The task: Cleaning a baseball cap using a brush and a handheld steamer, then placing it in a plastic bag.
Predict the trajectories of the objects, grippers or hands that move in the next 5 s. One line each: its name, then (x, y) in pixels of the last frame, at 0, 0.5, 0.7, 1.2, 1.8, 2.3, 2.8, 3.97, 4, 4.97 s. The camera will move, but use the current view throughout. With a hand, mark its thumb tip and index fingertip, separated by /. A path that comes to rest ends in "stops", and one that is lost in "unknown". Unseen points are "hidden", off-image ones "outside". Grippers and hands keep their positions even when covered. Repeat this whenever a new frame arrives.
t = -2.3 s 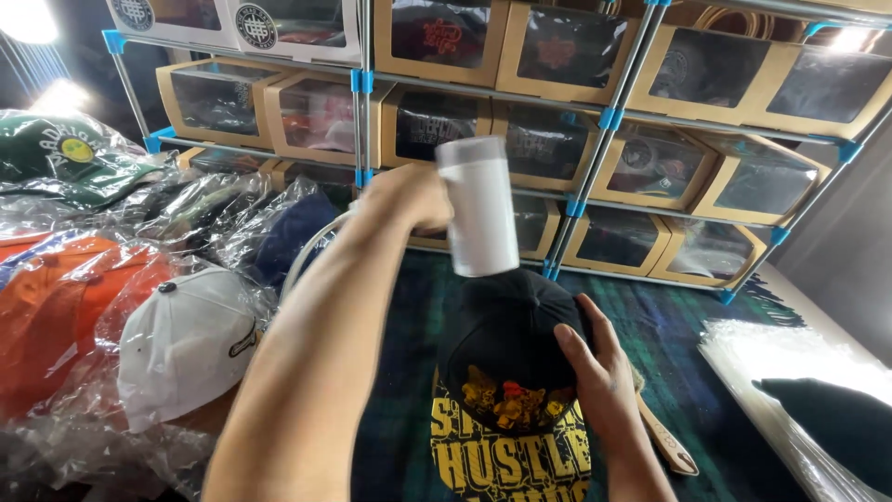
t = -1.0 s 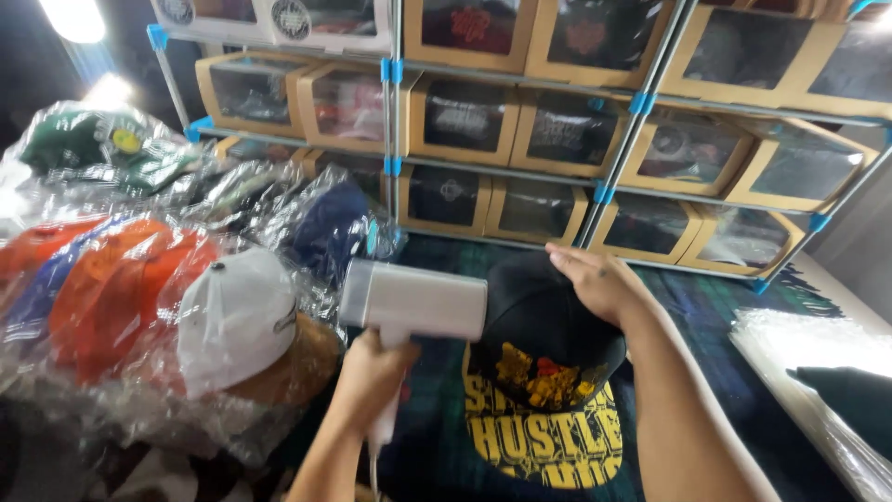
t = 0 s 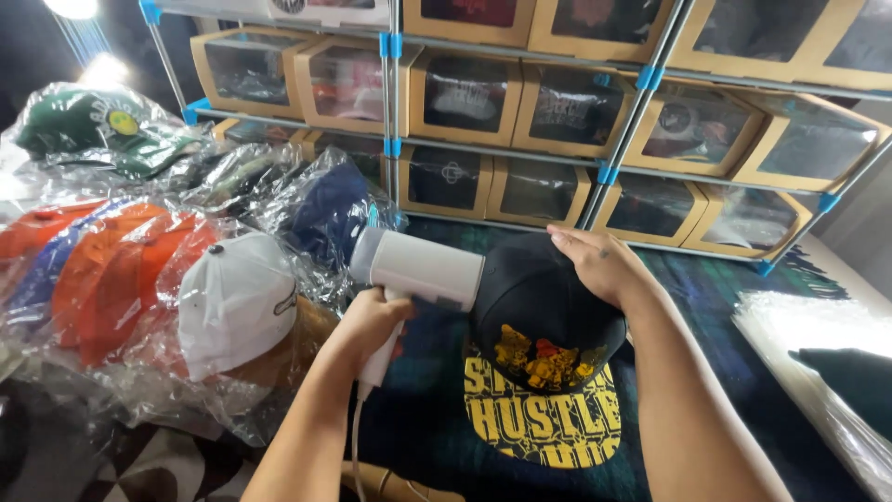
white handheld steamer: (418, 271) (443, 213) (454, 228) (538, 178) (447, 314) (522, 278) (456, 331) (579, 435) (590, 436) (567, 430)
black cap with yellow HUSTLE brim: (545, 349) (546, 338) (547, 336) (549, 346) (550, 351) (556, 360) (555, 348) (541, 325) stops
left hand: (412, 312)/(407, 313) (421, 248)/(417, 252) (434, 257)/(424, 262) (499, 199)/(486, 203) (454, 376)/(439, 379) (499, 345)/(482, 326) (461, 391)/(438, 349) (518, 427)/(516, 425) (528, 429)/(528, 425) (505, 417)/(503, 418)
right hand: (554, 233)/(550, 232) (597, 244)/(582, 239) (595, 244)/(577, 229) (571, 247)/(560, 232) (579, 245)/(561, 232) (578, 244)/(561, 230) (581, 245)/(563, 227) (536, 242)/(546, 222) stops

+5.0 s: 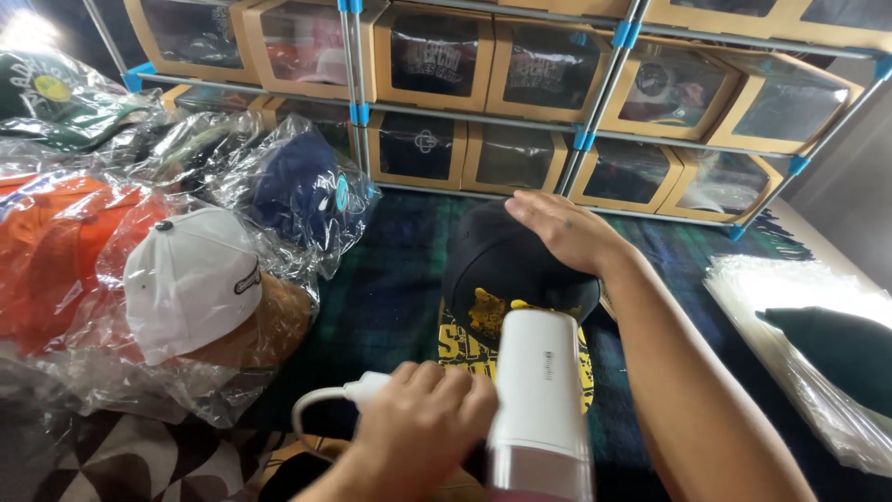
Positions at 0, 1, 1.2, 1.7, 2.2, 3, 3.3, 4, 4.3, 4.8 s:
white handheld steamer: (538, 397) (704, 300) (643, 204) (655, 234) (639, 212) (612, 156) (595, 152) (550, 133) (585, 144) (616, 206)
black cap with yellow HUSTLE brim: (516, 296) (552, 324) (518, 313) (518, 313) (517, 305) (520, 307) (517, 309) (520, 314) (522, 311) (523, 307)
left hand: (477, 388)/(475, 389) (557, 273)/(553, 242) (515, 213)/(515, 199) (493, 208)/(509, 198) (468, 224)/(459, 204) (524, 191)/(537, 200) (525, 189)/(526, 194) (497, 196)/(497, 198) (490, 206)/(483, 191) (490, 205)/(488, 195)
right hand: (512, 206)/(513, 194) (702, 379)/(694, 361) (663, 268)/(650, 250) (676, 304)/(667, 276) (661, 278)/(662, 259) (657, 163)/(654, 163) (634, 152)/(649, 155) (591, 135)/(614, 134) (625, 145)/(638, 142) (654, 210)/(646, 243)

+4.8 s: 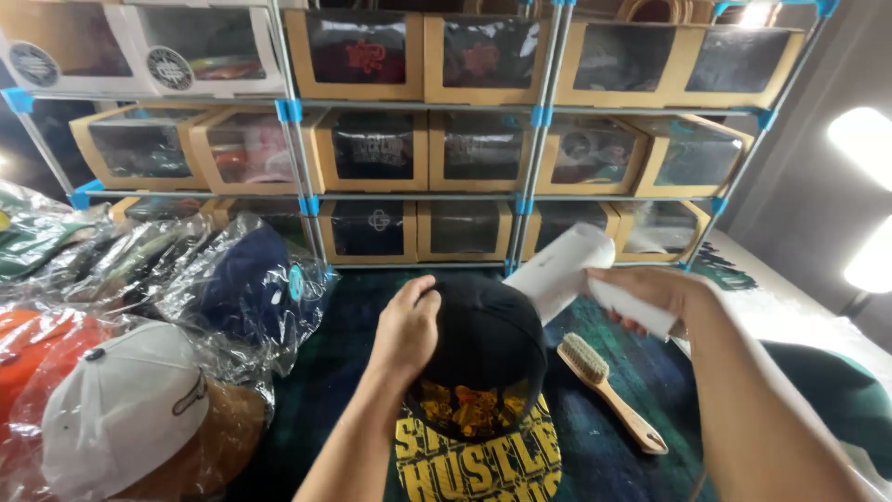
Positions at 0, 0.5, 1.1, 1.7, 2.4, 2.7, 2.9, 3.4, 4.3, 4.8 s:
white handheld steamer: (560, 273) (605, 279) (617, 346) (571, 318) (532, 238) (508, 229) (523, 230) (560, 277) (635, 312) (618, 430)
left hand: (433, 293)/(435, 280) (450, 291)/(449, 276) (454, 288)/(452, 274) (452, 291)/(450, 276) (448, 278)/(462, 279) (453, 279)/(461, 283) (448, 282)/(454, 278) (446, 274)/(451, 276) (405, 388)/(378, 357) (411, 480)/(419, 451)
right hand: (593, 275)/(595, 305) (639, 324)/(620, 308) (640, 369)/(613, 389) (597, 334)/(584, 362) (559, 252)/(571, 249) (535, 244)/(554, 250) (540, 251)/(566, 253) (587, 276)/(594, 308) (650, 369)/(653, 354) outside/(667, 483)

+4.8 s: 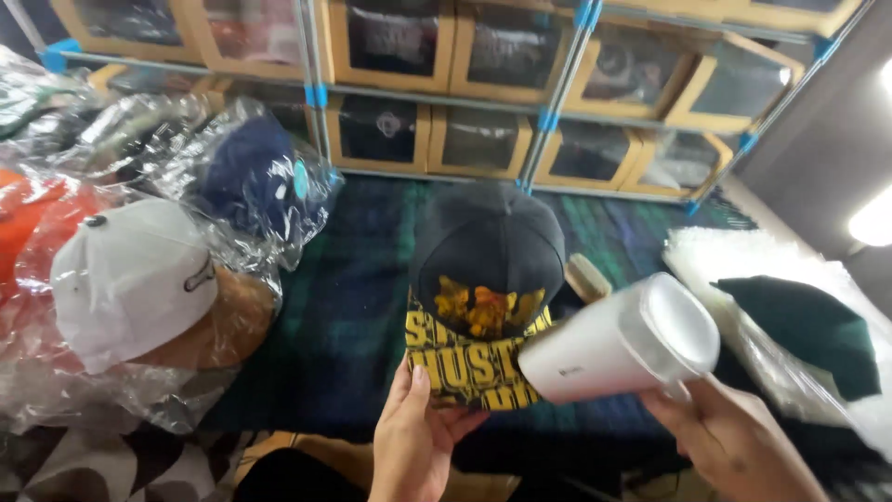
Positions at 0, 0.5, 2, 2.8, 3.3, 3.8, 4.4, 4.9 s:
white handheld steamer: (620, 343) (423, 321) (465, 337) (643, 285) (632, 246) (609, 160) (686, 281) (335, 302)
left hand: (419, 371)/(426, 348) (363, 385)/(446, 356) (398, 386)/(441, 364) (451, 387)/(443, 365) (448, 385)/(439, 364) (450, 382)/(435, 364) (433, 391)/(409, 373) unknown
right hand: (657, 405)/(658, 391) (457, 378)/(488, 349) (503, 384)/(502, 350) (645, 349)/(651, 367) (649, 313)/(645, 287) (648, 179)/(639, 188) (693, 317)/(672, 321) (356, 454)/(349, 379)

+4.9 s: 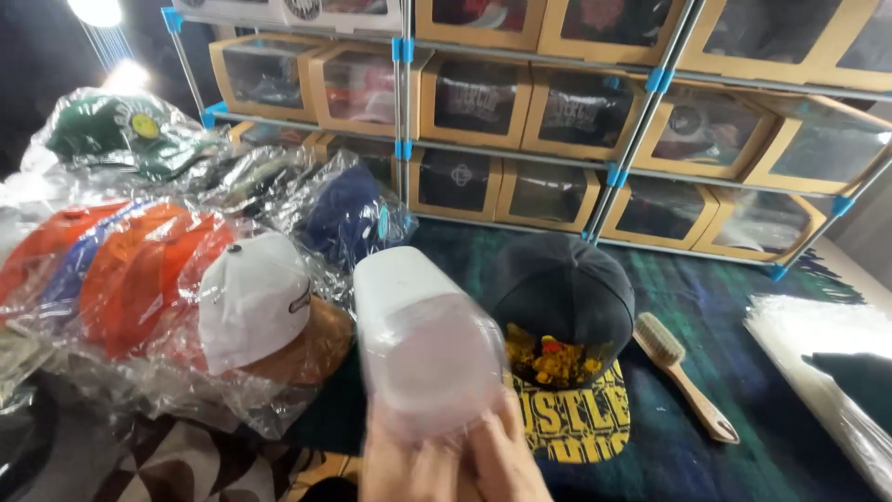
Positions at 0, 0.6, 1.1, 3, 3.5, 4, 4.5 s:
white handheld steamer: (422, 342) (417, 274) (423, 276) hidden (405, 270) stops
black cap with yellow HUSTLE brim: (560, 346) (560, 346) (560, 346) (560, 346) (560, 346) (560, 346) (539, 353)
clear plastic bag: hidden hidden hidden hidden hidden (840, 398) (706, 384)
right hand: (428, 490)/(425, 416) (695, 450)/(672, 430) (645, 406)/(632, 376) unknown

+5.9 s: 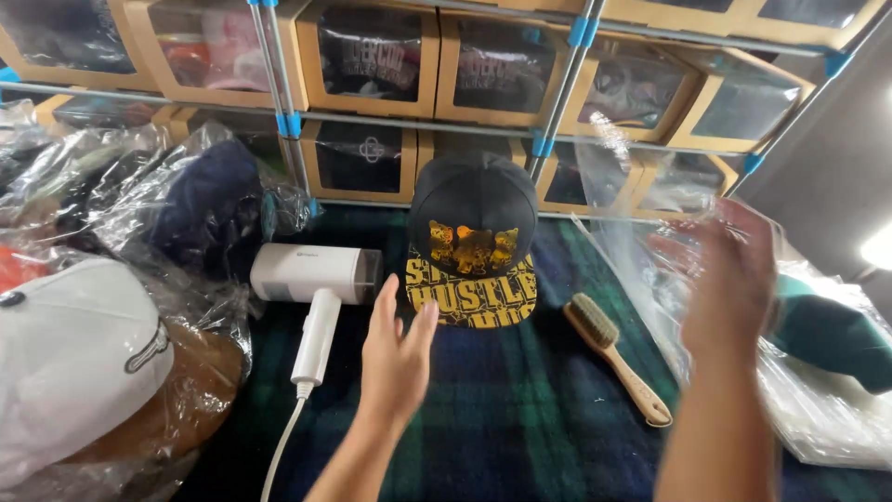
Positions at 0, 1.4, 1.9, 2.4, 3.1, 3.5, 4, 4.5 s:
wooden brush: (616, 357) (616, 357) (616, 357) (616, 357) (614, 338) (666, 336) stops
clear plastic bag: (655, 251) (546, 473) (461, 489) outside (472, 490) stops
left hand: (430, 304)/(390, 279) outside outside outside (529, 453)/(498, 390) (537, 423)/(503, 369) (533, 408)/(502, 354) (406, 289)/(406, 289)
right hand: (704, 222)/(716, 206) outside/(501, 477) (631, 442)/(614, 424) (621, 410)/(618, 401) (635, 366)/(630, 352) (590, 378)/(607, 351) (573, 340)/(589, 317) (526, 263)/(527, 259)

